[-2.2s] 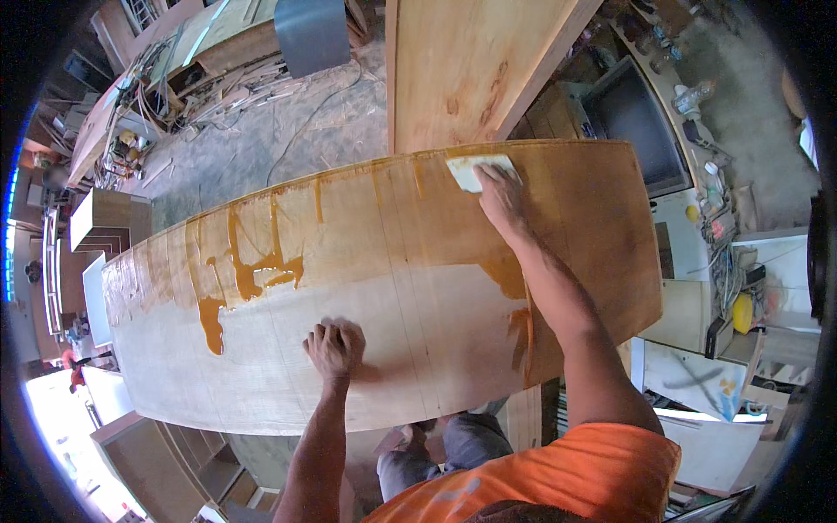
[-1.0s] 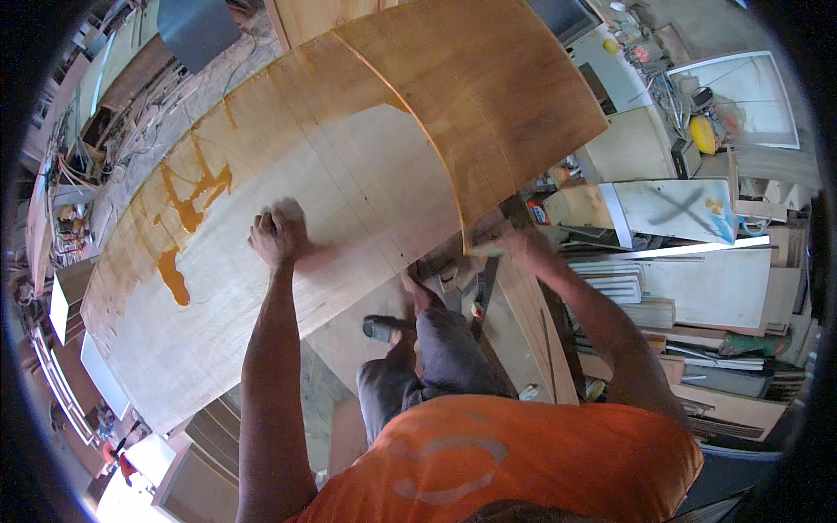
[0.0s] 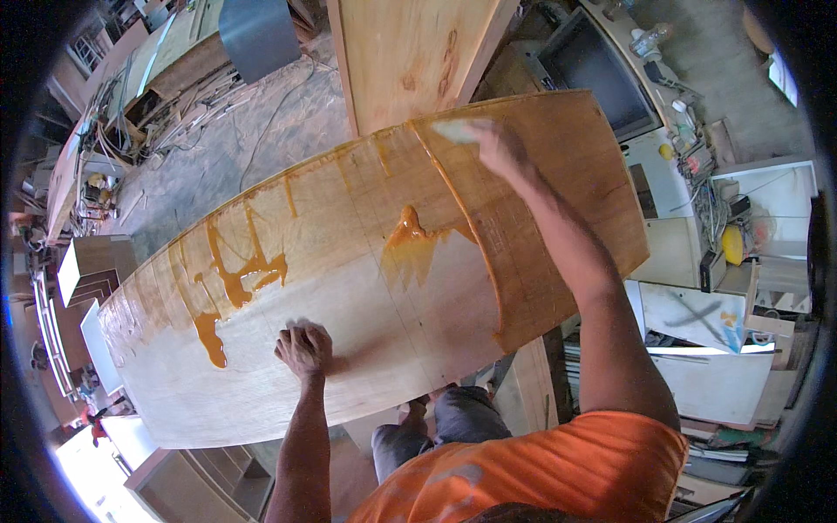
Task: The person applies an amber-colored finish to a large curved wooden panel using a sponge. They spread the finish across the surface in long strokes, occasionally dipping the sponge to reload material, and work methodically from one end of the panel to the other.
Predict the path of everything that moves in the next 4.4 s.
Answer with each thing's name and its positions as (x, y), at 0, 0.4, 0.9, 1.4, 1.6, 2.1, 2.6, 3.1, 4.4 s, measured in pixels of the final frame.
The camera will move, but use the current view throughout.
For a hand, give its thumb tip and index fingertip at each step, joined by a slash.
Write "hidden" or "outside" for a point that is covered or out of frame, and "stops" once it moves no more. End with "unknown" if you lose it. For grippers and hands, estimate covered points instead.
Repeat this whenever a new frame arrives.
white flat spreader: (458, 131) (508, 187) (508, 245) (504, 326) (465, 204) (420, 135) (481, 188) (525, 368) (408, 130)
right hand: (482, 138)/(461, 125) (524, 197)/(511, 185) (561, 381)/(558, 372) (514, 340)/(507, 307) (485, 218)/(489, 203) (442, 138)/(424, 129) (501, 197)/(480, 186) (545, 376)/(535, 366) (422, 137)/(408, 123)

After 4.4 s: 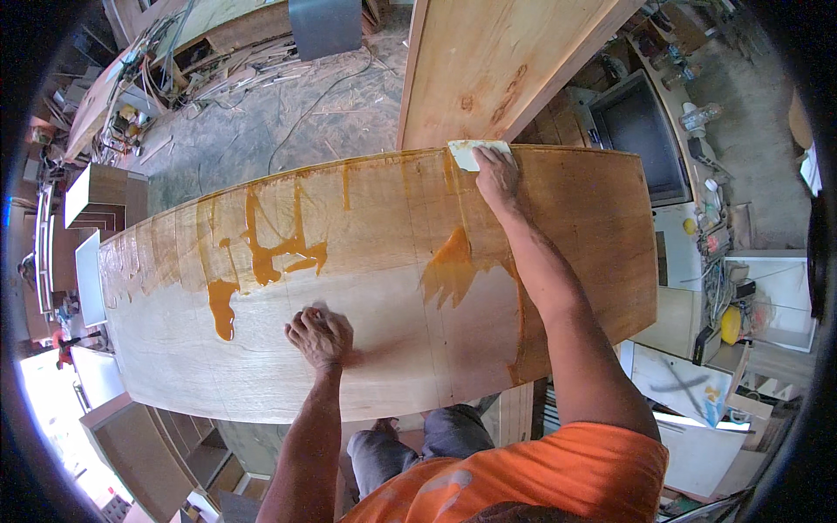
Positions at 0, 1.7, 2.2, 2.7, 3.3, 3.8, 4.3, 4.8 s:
white flat spreader: (475, 154) (503, 337) (448, 158) (451, 160) (497, 309) (483, 356) (423, 156) (425, 163)
right hand: (486, 165)/(477, 148) (521, 355)/(523, 342) (456, 171)/(450, 155) (461, 171)/(455, 159) (505, 324)/(498, 311) (497, 374)/(503, 366) (433, 169)/(426, 154) (434, 170)/(430, 159)

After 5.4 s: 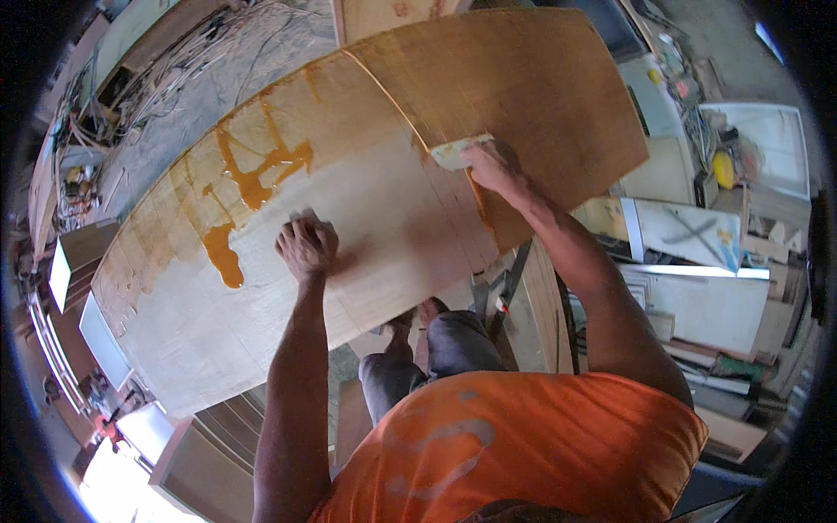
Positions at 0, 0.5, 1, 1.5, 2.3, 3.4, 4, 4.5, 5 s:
white flat spreader: (459, 152) (483, 255) (347, 62) (353, 57) (450, 193) (313, 71) (322, 71) (424, 215) (385, 250)
left hand: (318, 228)/(307, 222) (314, 233)/(304, 227) (313, 244)/(302, 239) (313, 246)/(300, 237) (308, 239)/(297, 234) (305, 272)/(294, 266) (303, 273)/(292, 268) (302, 266)/(292, 260) (318, 396)/(302, 384)
right hand: (476, 163)/(466, 157) (499, 266)/(498, 257) (363, 69)/(350, 57) (366, 66)/(354, 54) (467, 204)/(457, 196) (330, 79)/(316, 68) (335, 77)/(327, 69) (443, 223)/(435, 217) (396, 265)/(412, 255)

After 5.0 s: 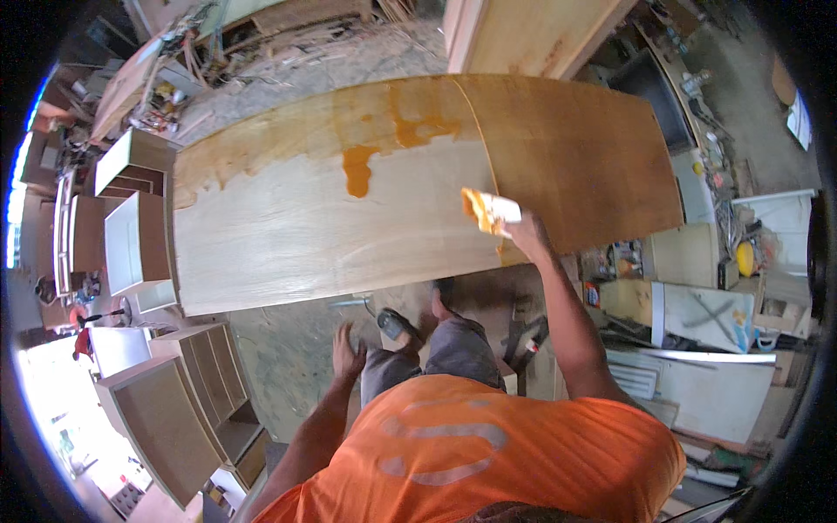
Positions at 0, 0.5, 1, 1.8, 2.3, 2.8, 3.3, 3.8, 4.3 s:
white flat spreader: (489, 212) (346, 272) (430, 191) (470, 151) (449, 145) (426, 140) (402, 135) (447, 171) (445, 169)
left hand: (361, 344)/(350, 328) (375, 416)/(374, 414) (435, 434)/(435, 434) (378, 442)/(378, 438) outside outside outside (238, 488)/(226, 475) (234, 462)/(242, 453)
right hand: (496, 223)/(506, 224) (361, 267)/(358, 261) (439, 197)/(429, 179) (477, 154)/(469, 142) (425, 133)/(416, 131) (342, 190)/(331, 189) (428, 158)/(422, 152) (450, 173)/(444, 163) (448, 172)/(443, 159)

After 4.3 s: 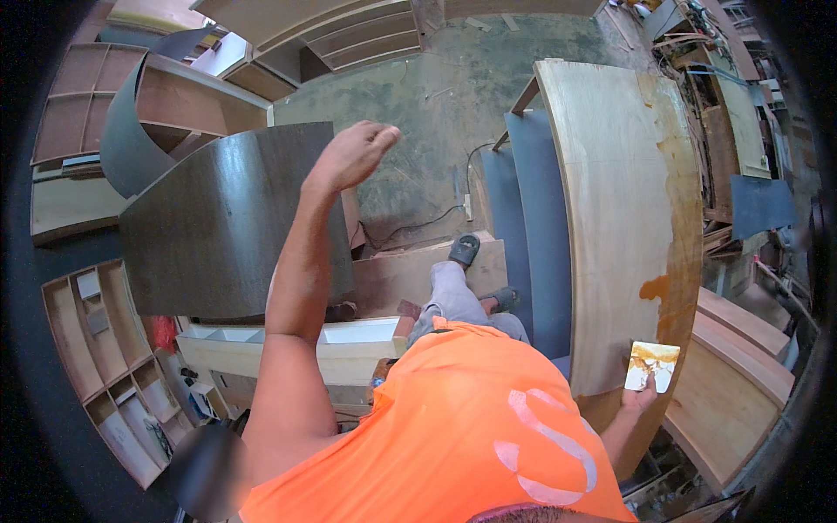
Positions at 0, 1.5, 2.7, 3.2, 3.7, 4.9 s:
white flat spreader: (651, 366) (656, 378) (669, 354) (685, 346) (679, 350) (674, 347)
left hand: (395, 127)/(394, 132) (389, 306)/(382, 310) (632, 216)/(626, 210) stops
right hand: (652, 372)/(656, 362) (654, 392)/(660, 380) (660, 360)/(665, 355) (679, 353)/(686, 346) (673, 356)/(679, 349) (666, 358)/(676, 351)

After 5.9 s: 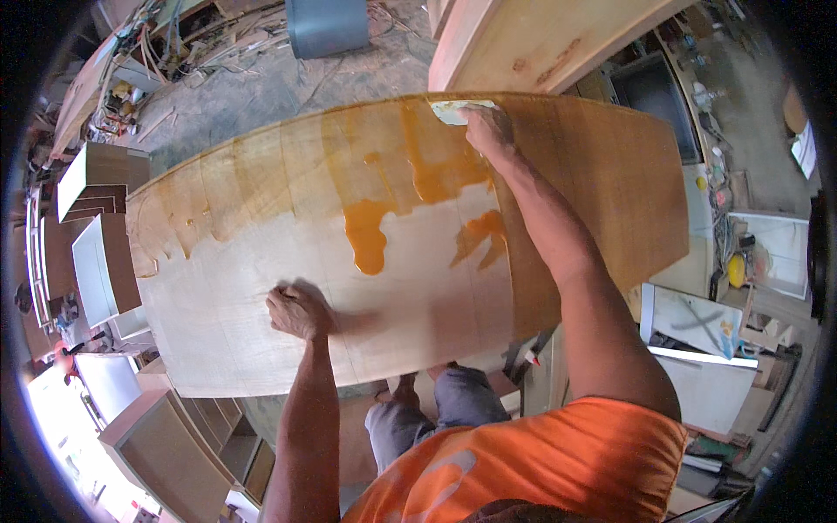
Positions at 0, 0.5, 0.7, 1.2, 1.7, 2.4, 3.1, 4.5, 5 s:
white flat spreader: (460, 112) (512, 297) (500, 362) (434, 145) (426, 111) (493, 333) (386, 129) (463, 328) (391, 220)
left hand: (289, 287)/(285, 289) (287, 281)/(282, 282) (287, 276)/(283, 276) (258, 287)/(256, 285) (259, 287)/(256, 287) (257, 280)/(253, 279) (260, 286)/(258, 285) (257, 278)/(253, 277) (230, 304)/(219, 300)
right hand: (474, 125)/(463, 114) (522, 310)/(515, 298) (518, 367)/(516, 355) (456, 157)/(439, 139) (441, 125)/(429, 109) (506, 349)/(495, 335) (405, 139)/(393, 123) (476, 342)/(469, 329) (415, 241)/(417, 229)

